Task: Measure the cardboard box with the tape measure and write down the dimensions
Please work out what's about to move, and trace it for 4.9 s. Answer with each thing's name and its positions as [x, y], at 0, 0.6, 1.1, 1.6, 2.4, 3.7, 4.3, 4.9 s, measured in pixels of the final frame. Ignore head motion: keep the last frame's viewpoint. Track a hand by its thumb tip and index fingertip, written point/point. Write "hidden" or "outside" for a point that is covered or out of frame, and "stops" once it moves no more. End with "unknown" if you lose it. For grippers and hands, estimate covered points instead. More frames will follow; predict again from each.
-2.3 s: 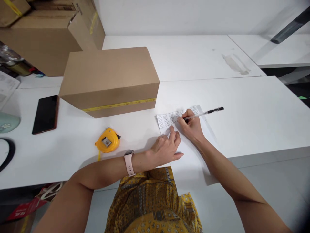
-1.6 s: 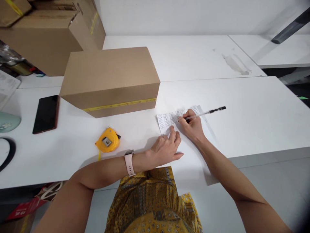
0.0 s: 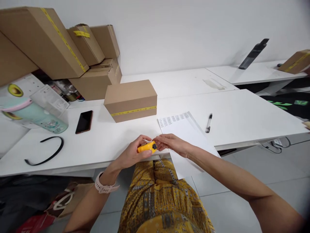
yellow tape measure: [147, 148] [88, 94] [94, 95] [93, 94] [131, 111] [95, 108] [135, 124] [139, 124]
cardboard box with yellow tape stripe: [131, 100] [131, 100] [131, 100] [131, 100] [131, 100] [131, 97] [130, 90] [130, 91]
left hand: [151, 150]/[152, 141] [88, 88]/[90, 88] [93, 89]/[96, 89] [92, 88]/[95, 89] [129, 100]/[137, 106] [96, 105]/[97, 103] [138, 121]/[138, 117] [141, 122]/[140, 118]
right hand: [154, 138]/[154, 143] [152, 83]/[156, 82] [148, 88]/[151, 89] [149, 88]/[153, 89] unknown

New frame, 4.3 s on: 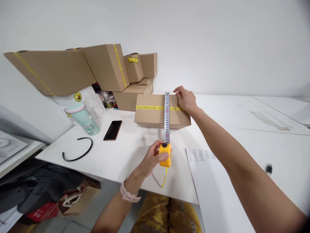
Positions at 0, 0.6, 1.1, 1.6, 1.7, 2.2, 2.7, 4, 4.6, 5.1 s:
clear pen with black cap: [268, 170] [268, 170] [268, 170] [268, 170] [268, 170] [268, 170] [269, 182] [243, 156] stops
yellow tape measure: [165, 155] [168, 154] [168, 159] [175, 204] [177, 216] outside [154, 162] [152, 157] stops
cardboard box with yellow tape stripe: [162, 111] [163, 111] [163, 112] [159, 124] [160, 122] stops
left hand: [170, 154]/[168, 146] [172, 154]/[170, 146] [173, 162]/[169, 148] [180, 227]/[177, 189] outside/[179, 198] outside/[186, 197] [156, 166]/[156, 152] [225, 199]/[216, 172] stops
right hand: [179, 94]/[173, 93] [174, 96]/[165, 94] [172, 97]/[169, 94] [178, 129]/[173, 124] [198, 126]/[185, 121] [220, 202]/[208, 192] [257, 167]/[267, 170] [212, 152]/[219, 157] [214, 154]/[222, 159] [214, 154]/[222, 160]

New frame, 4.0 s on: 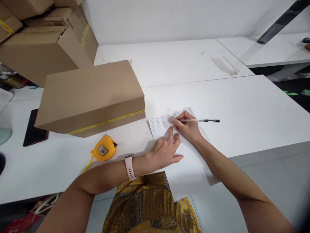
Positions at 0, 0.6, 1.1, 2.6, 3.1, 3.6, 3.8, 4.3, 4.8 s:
clear pen with black cap: [197, 120] [196, 118] [196, 118] [197, 117] [198, 117] [197, 117] [198, 116] [201, 115] [197, 109]

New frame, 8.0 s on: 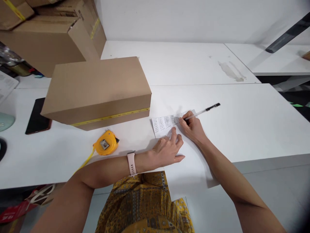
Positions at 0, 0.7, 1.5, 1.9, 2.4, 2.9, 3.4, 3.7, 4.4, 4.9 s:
clear pen with black cap: [201, 113] [225, 122] [230, 143] stops
yellow tape measure: [106, 143] [106, 143] [109, 140] [104, 150] outside [10, 89] [7, 90] [10, 160] [97, 133] [49, 157]
left hand: [183, 156]/[179, 136] [183, 156]/[179, 136] [117, 147]/[109, 132] [105, 161]/[116, 139] outside outside/[24, 81] outside/[21, 81] outside/[49, 138] [80, 125]/[110, 123] [29, 166]/[54, 134]
right hand: [179, 119]/[183, 122] [215, 113]/[210, 112] [172, 141]/[163, 136] [113, 140]/[121, 149] [149, 55]/[151, 65] [132, 70]/[136, 81] [131, 73]/[136, 80] [114, 49]/[125, 61] [97, 59]/[109, 66] [121, 26]/[127, 49]

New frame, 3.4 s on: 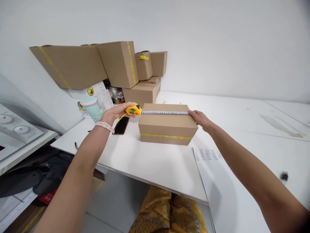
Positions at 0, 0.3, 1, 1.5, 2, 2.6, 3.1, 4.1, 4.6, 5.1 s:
yellow tape measure: [133, 110] [146, 137] [178, 138] [154, 143] [136, 128] [175, 154] [178, 152] [173, 167] [182, 206] [190, 199]
cardboard box with yellow tape stripe: [167, 124] [167, 124] [167, 124] [167, 124] [171, 123] [172, 115] [172, 113] [170, 118] [169, 121] [169, 121]
left hand: [138, 105]/[138, 107] [152, 142]/[157, 134] [183, 130]/[182, 136] [160, 141]/[155, 133] [141, 125]/[139, 122] [183, 155]/[177, 143] [184, 153]/[180, 143] [183, 180]/[173, 155] [184, 230]/[181, 186] [190, 214]/[185, 180]
right hand: [187, 112]/[189, 116] [187, 101]/[190, 106] [170, 102]/[174, 106] [190, 92]/[188, 100] [193, 111]/[192, 110] [187, 97]/[185, 102] [185, 98]/[174, 95] [176, 110]/[179, 104] [221, 130]/[204, 124] [206, 183]/[200, 177]

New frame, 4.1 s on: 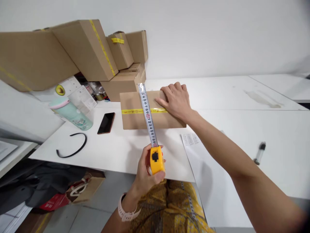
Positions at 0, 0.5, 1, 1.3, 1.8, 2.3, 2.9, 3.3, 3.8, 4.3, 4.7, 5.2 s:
clear pen with black cap: [260, 154] [260, 154] [260, 154] [262, 157] [276, 149] [247, 137] [246, 132] [242, 132] stops
yellow tape measure: [156, 161] [169, 194] [177, 186] [154, 155] [151, 145] stops
left hand: [166, 172]/[157, 148] [173, 215]/[170, 175] [178, 200]/[173, 169] [159, 163]/[156, 150] [170, 153]/[171, 143] [221, 170]/[214, 151] stops
right hand: [157, 99]/[160, 93] [201, 115]/[186, 111] [191, 169]/[185, 165] [248, 142]/[255, 147] [270, 143]/[263, 141] [228, 128]/[216, 130] [215, 133]/[220, 137] [214, 136]/[219, 140] stops

